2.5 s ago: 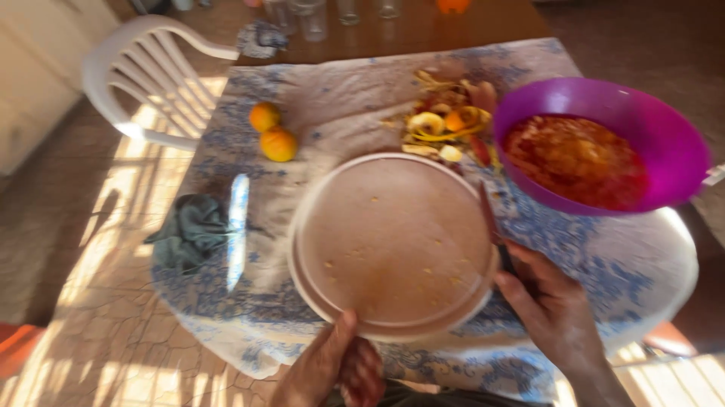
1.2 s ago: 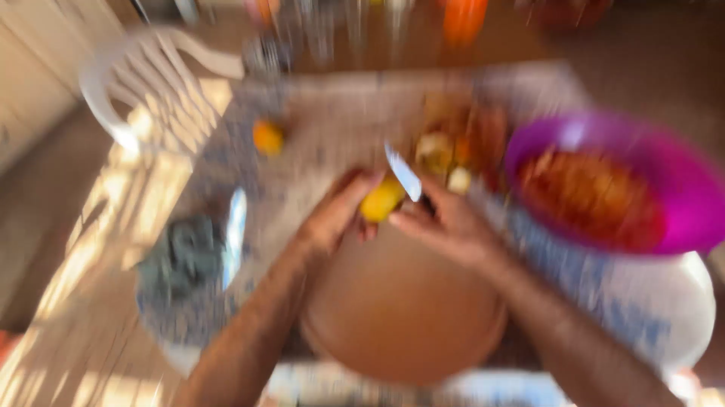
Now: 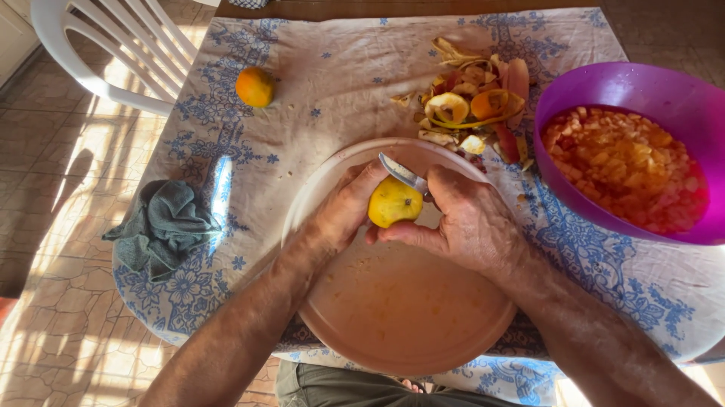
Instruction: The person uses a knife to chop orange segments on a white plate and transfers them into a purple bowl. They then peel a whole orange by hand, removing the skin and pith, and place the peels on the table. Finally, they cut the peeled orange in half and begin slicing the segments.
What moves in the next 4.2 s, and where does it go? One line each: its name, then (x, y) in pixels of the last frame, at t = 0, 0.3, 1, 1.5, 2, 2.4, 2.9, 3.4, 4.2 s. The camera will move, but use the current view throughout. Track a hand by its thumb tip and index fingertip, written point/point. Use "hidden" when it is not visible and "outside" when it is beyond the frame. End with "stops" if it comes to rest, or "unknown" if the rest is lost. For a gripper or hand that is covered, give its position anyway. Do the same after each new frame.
yellow-orange citrus fruit: (394, 203) (387, 208) (387, 205) (390, 222) (386, 218) (386, 210) (390, 201) (387, 196) (391, 200)
black-handled knife: (412, 180) (406, 184) (418, 187) (409, 195) (407, 196) (401, 198) (405, 193) (392, 184) (397, 193)
left hand: (390, 157)/(411, 183) (392, 159)/(407, 188) (389, 162)/(407, 188) (406, 177)/(412, 210) (400, 170)/(408, 205) (393, 165)/(408, 191) (385, 157)/(407, 182) (372, 153)/(396, 170) (381, 156)/(402, 169)
right hand: (391, 235)/(431, 194) (391, 244)/(424, 199) (398, 238)/(432, 202) (391, 257)/(431, 214) (389, 251)/(433, 215) (388, 242)/(431, 226) (391, 230)/(429, 221) (385, 215)/(415, 226) (401, 217)/(430, 226)

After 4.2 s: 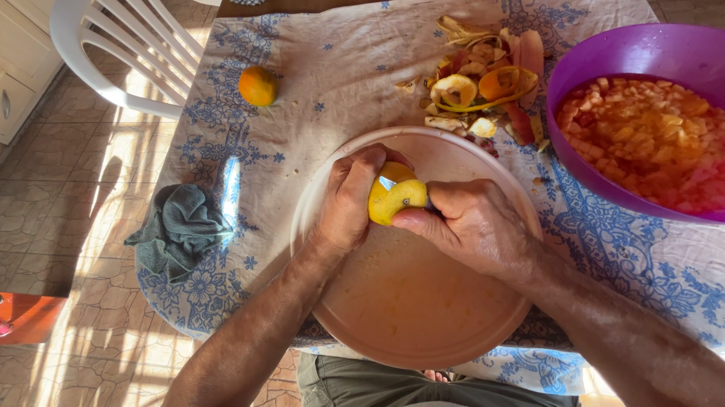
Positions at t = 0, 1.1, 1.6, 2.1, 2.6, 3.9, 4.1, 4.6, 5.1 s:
yellow-orange citrus fruit: (394, 194) (390, 191) (357, 161) (364, 170) (378, 172) (388, 178) (390, 179) (386, 182) (396, 178)
black-handled knife: (397, 188) (394, 198) (415, 172) (431, 151) (445, 134) (478, 142) stops
left hand: (380, 149)/(405, 161) (386, 146)/(402, 162) (342, 126)/(361, 138) (353, 137)/(375, 146) (372, 165)/(387, 141) (393, 155)/(385, 159) (396, 160)/(388, 162) (394, 164)/(389, 163) (405, 163)/(394, 154)
right hand: (403, 212)/(436, 219) (399, 212)/(438, 212) (367, 281)/(398, 261) (458, 116)/(475, 99) (454, 148)/(463, 132) (416, 185)/(404, 152) (416, 184)/(403, 157) (414, 181)/(398, 178) (414, 177)/(421, 177)

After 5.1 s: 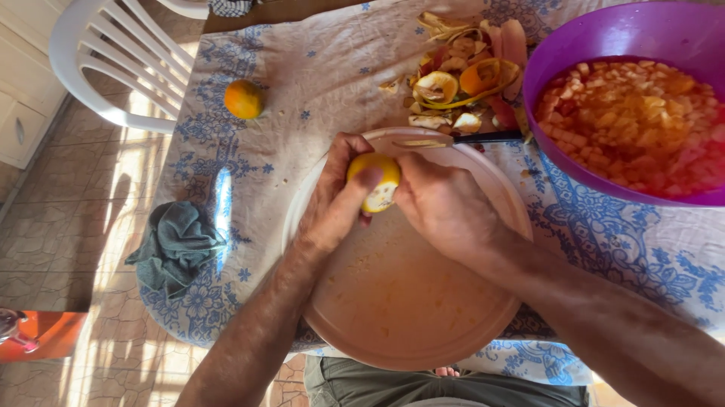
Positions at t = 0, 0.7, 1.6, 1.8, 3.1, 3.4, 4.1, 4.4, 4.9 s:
yellow-orange citrus fruit: (374, 181) (365, 178) (370, 180) (369, 182) (367, 187) (370, 189) (367, 188) (388, 221) (362, 183)
left hand: (377, 167)/(371, 158) (351, 153)/(374, 146) (383, 162)/(376, 153) (379, 158)/(378, 155) (372, 161)/(378, 163) (382, 166)/(384, 167) (380, 175)/(381, 163) (397, 217)/(409, 181) (361, 165)/(371, 159)
right hand: (391, 179)/(400, 178) (401, 169)/(380, 164) (386, 187)/(377, 164) (393, 189)/(378, 148) (381, 196)/(377, 159) (392, 189)/(398, 179) (389, 173)/(398, 176) (432, 136)/(431, 134) (459, 121)/(438, 60)

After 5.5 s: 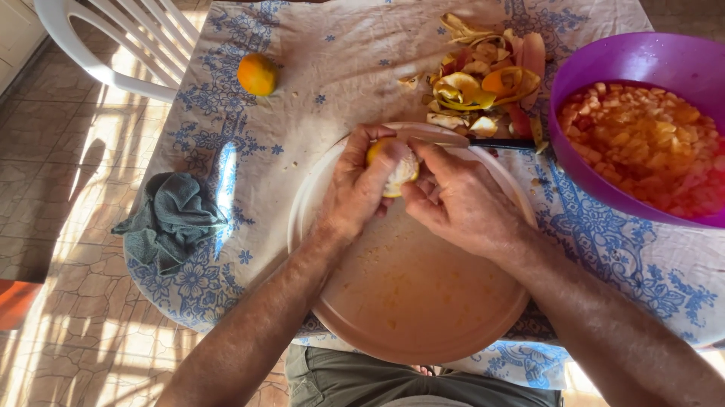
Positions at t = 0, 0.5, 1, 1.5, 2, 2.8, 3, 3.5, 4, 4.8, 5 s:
yellow-orange citrus fruit: (393, 167) (397, 170) (394, 169) (394, 174) (389, 179) (405, 174) (404, 173) (429, 199) (388, 163) (404, 169) (403, 168)
left hand: (399, 143)/(395, 136) (403, 150)/(395, 138) (398, 150)/(396, 136) (400, 157)/(400, 145) (398, 164)/(400, 148) (425, 200)/(415, 149) (422, 200)/(414, 154) (443, 233)/(445, 172) (406, 154)/(393, 134) (421, 177)/(402, 151) (422, 176)/(403, 155)
right hand: (405, 188)/(404, 145) (414, 180)/(405, 140) (423, 176)/(407, 156) (423, 169)/(416, 175) (428, 164)/(425, 172) (425, 171)/(420, 151) (427, 168)/(428, 164) (456, 135)/(463, 142) (412, 178)/(416, 134) (428, 193)/(423, 165) (430, 190)/(425, 163)

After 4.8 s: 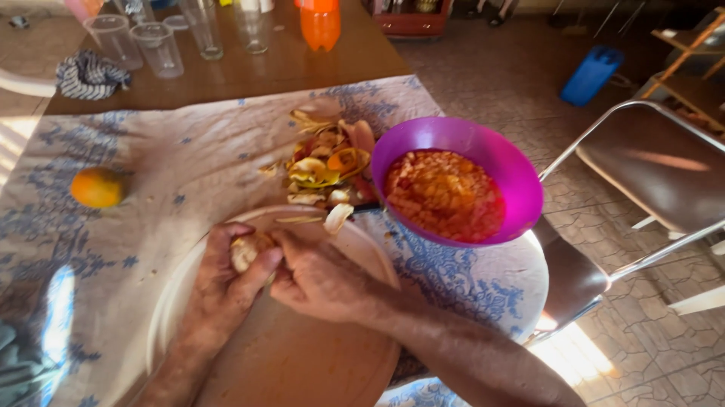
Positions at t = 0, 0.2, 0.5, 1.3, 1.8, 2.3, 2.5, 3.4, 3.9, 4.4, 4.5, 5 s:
yellow-orange citrus fruit: (253, 254) (253, 253) (253, 258) (258, 266) (251, 270) (250, 272) (248, 275) (259, 262) stops
left hand: (273, 257)/(252, 237) (274, 256)/(254, 240) (268, 247)/(251, 236) (267, 249)/(264, 242) (266, 258)/(262, 247) (264, 264)/(255, 251) (265, 270)/(252, 250) (277, 282)/(262, 239) (281, 285)/(263, 241) (287, 286)/(267, 243) (291, 280)/(264, 237) (282, 282)/(257, 238)
right hand: (275, 272)/(267, 248) (280, 268)/(271, 245) (279, 265)/(262, 245) (267, 272)/(259, 257) (269, 268)/(262, 258) (275, 265)/(266, 259) (273, 263)/(264, 261) (272, 268)/(276, 250) (271, 256)/(272, 247) (281, 241)/(286, 254) (276, 239)/(279, 254) (285, 266)/(266, 257)

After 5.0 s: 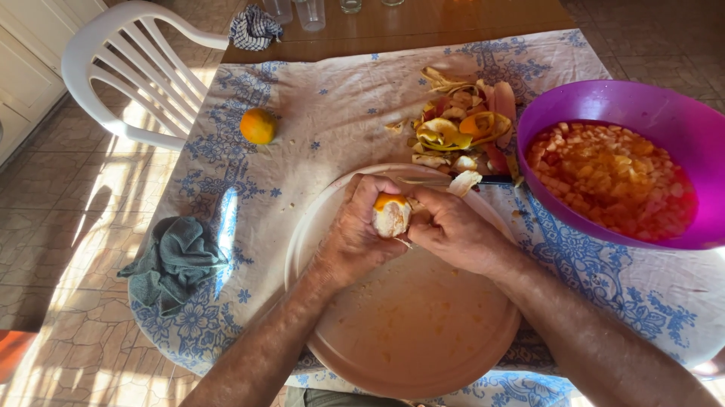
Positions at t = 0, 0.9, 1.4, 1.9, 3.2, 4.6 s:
yellow-orange citrus fruit: (391, 215) (377, 204) (384, 207) (383, 202) (389, 209) (440, 261)
left hand: (411, 236)/(396, 189) (388, 188)/(376, 175) (399, 196)/(388, 185) (398, 199)/(385, 185) (397, 210)/(393, 195) (453, 281)/(450, 244)
right hand: (413, 222)/(397, 209) (423, 181)/(438, 134) (394, 225)/(398, 205) (399, 220)/(397, 192) (406, 217)/(402, 210) (436, 174)/(434, 176)

